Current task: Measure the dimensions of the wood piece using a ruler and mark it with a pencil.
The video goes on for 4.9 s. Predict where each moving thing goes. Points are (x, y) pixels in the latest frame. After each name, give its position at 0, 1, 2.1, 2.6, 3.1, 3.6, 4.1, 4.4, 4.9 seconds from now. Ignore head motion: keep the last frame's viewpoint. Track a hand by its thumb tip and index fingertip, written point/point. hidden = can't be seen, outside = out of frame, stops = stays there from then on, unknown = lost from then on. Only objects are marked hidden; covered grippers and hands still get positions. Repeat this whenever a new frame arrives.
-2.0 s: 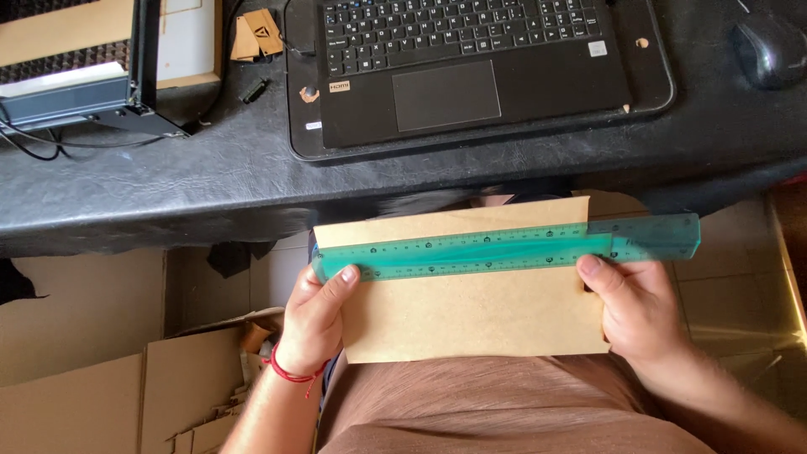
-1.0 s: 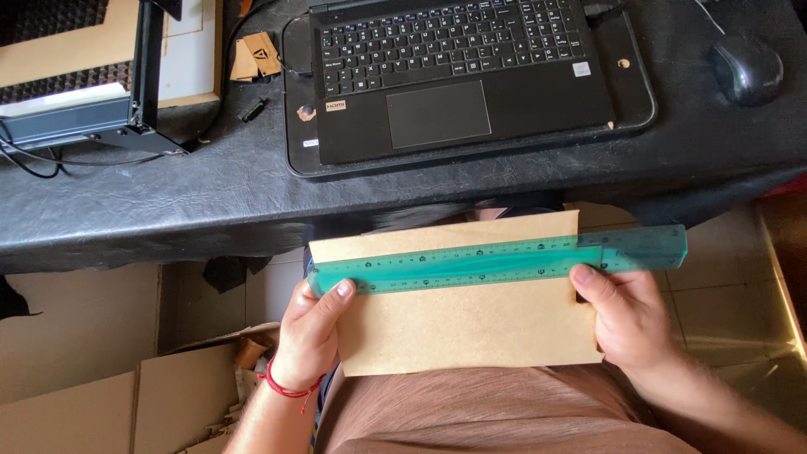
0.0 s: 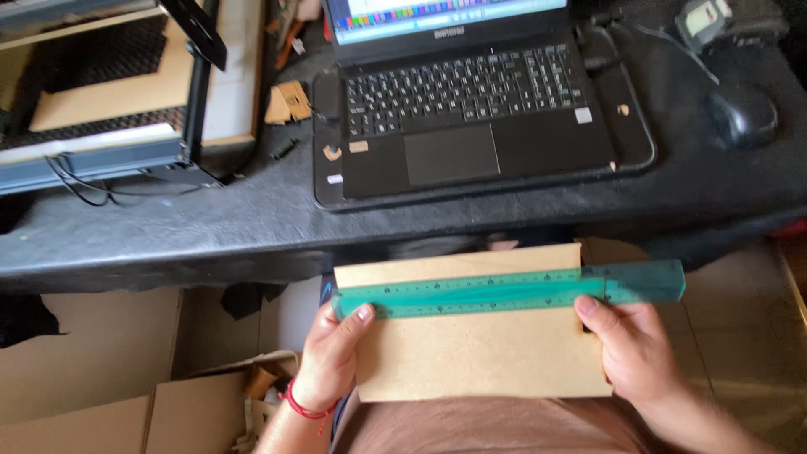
right hand: (583, 301)/(565, 287) (583, 298)/(568, 286) (585, 300)/(580, 328) (587, 302)/(584, 326) (598, 302)/(588, 302) (597, 299)/(587, 274) stops

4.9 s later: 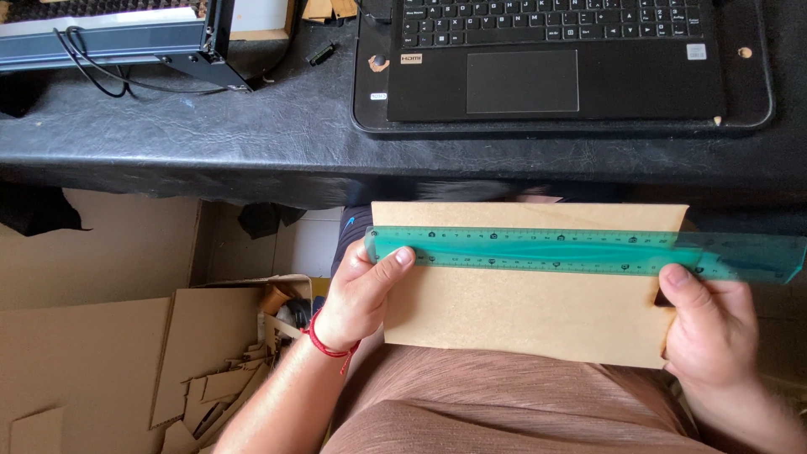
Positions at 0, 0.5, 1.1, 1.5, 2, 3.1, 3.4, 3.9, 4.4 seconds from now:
light wooden board with notched edge: (526, 284) (526, 285) (524, 286) (524, 286) (524, 286) (524, 285) (517, 284) (507, 282) (505, 283)
green translucent ruler: (584, 252) (583, 253) (581, 254) (582, 254) (581, 255) (581, 252) (573, 253) (557, 252) (553, 253)
right hand: (675, 271)/(666, 239) (673, 269)/(662, 240) (671, 272)/(662, 238) (672, 272)/(660, 242) (672, 273)/(664, 240) (673, 270)/(660, 245) (665, 272)/(647, 296) (655, 272)/(637, 301) (650, 274)/(634, 301)

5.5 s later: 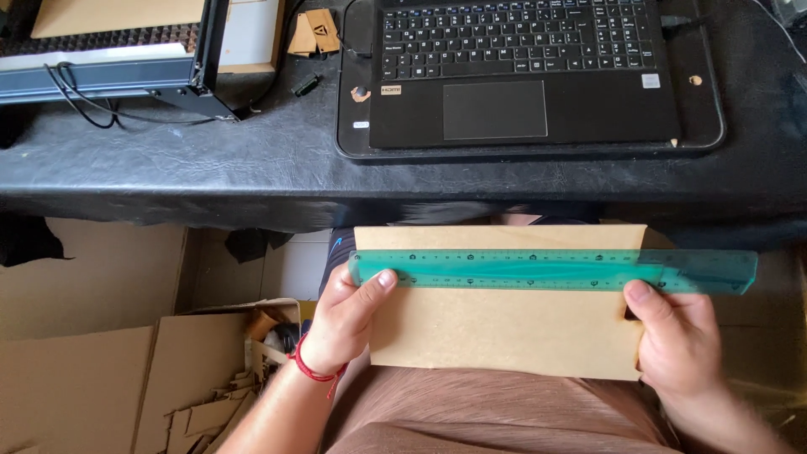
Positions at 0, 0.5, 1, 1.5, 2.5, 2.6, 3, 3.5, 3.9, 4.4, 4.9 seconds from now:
light wooden board with notched edge: (502, 300) (511, 304) (483, 276) (465, 287) (460, 287) (459, 286) (468, 291) (487, 280) stops
green translucent ruler: (552, 270) (563, 270) (513, 240) (486, 246) (478, 249) (476, 248) (490, 253) (511, 246) stops
dark worn pencil: (671, 95) (671, 95) (671, 95) (671, 95) (671, 95) (671, 95) (664, 115) (647, 209) (484, 214) (486, 202) (486, 202)
left hand: (391, 275)/(412, 256) (396, 276)/(412, 259) (406, 243)/(421, 233) (389, 251)/(394, 247) (383, 252)/(383, 252) (382, 252)/(385, 252) (392, 260)/(406, 257) (403, 256)/(413, 255) stops
right hand: (636, 288)/(621, 294) (646, 287)/(638, 269) (588, 247)/(586, 266) (688, 260)/(644, 262) (677, 181)/(680, 143) (683, 178)/(679, 140) (684, 146)/(684, 130) (655, 248)/(641, 228) (473, 237)/(472, 235) (479, 217)/(472, 218) (479, 217)/(472, 219)

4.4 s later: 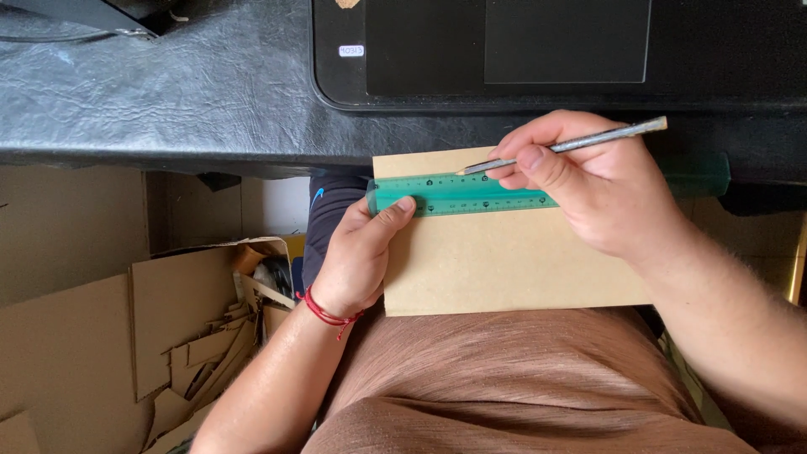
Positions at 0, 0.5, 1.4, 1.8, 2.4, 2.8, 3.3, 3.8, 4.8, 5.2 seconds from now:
light wooden board with notched edge: (509, 232) (510, 231) (510, 231) (510, 232) (510, 232) (509, 232) (509, 232) (507, 233) (493, 240) (499, 239)
green translucent ruler: (545, 188) (545, 187) (546, 187) (545, 188) (545, 189) (545, 189) (546, 189) (542, 192) (600, 196) (601, 200)
dark worn pencil: (562, 148) (563, 148) (565, 143) (566, 141) (565, 142) (564, 141) (564, 148) (674, 129) (756, 212) (760, 217)
left hand: (407, 202)/(423, 191) (409, 201)/(423, 189) (409, 202)/(425, 189) (410, 202)/(425, 189) (410, 201)/(425, 189) (410, 202)/(425, 189) (410, 202)/(425, 189) (405, 202)/(421, 192) (366, 190)/(380, 196) (394, 258)/(409, 211)
right hand: (521, 152)/(507, 150) (522, 152)/(507, 151) (527, 142)/(512, 146) (528, 141)/(514, 146) (527, 143)/(512, 147) (525, 143)/(512, 148) (522, 148)/(510, 153) (660, 121)/(635, 115) (716, 198)/(690, 205) (718, 200)/(697, 208)

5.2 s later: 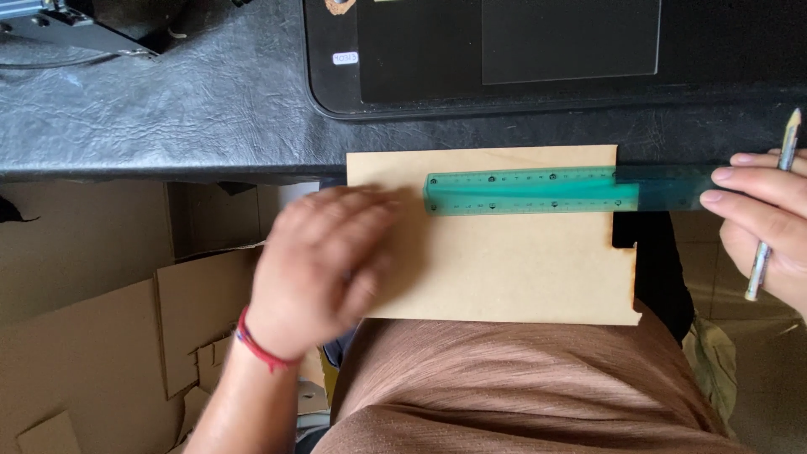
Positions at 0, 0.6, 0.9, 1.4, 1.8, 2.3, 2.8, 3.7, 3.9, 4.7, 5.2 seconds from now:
dark worn pencil: (773, 204) (769, 206) (768, 207) (771, 202) (767, 202) (784, 210) (692, 144) (622, 118) (619, 121) (612, 150) (712, 239)
left hand: (381, 259)/(395, 210) (437, 268)/(430, 194) (441, 266)/(433, 196) (440, 263)/(434, 194) (439, 264)/(431, 193) (434, 261)/(429, 194) (431, 256)/(426, 194) (427, 256)/(425, 195) (427, 255)/(425, 195) (428, 256)/(426, 196) (431, 262)/(426, 200)
right hand: (733, 185)/(709, 195) (727, 183)/(705, 198) (722, 186)/(702, 200) (736, 184)/(704, 196) (732, 183)/(702, 195) (702, 240)/(710, 205) (688, 132)/(613, 155) (544, 142)/(548, 143) (541, 144)/(545, 144) (529, 167)/(534, 166) (656, 201)/(653, 180)

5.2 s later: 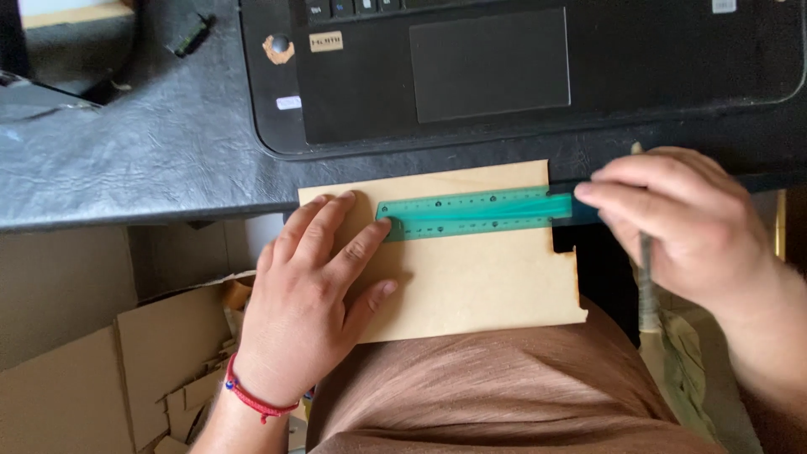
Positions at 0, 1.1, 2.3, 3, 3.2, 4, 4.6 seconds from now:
green translucent ruler: (552, 206) (645, 205) (643, 209) stops
dark worn pencil: (644, 240) (712, 236) (705, 238) stops
left hand: (392, 283)/(382, 223) (482, 298)/(478, 222) (477, 298)/(474, 227) stops
right hand: (594, 208)/(588, 189) (695, 191)/(667, 198) (692, 199)/(663, 200) stops

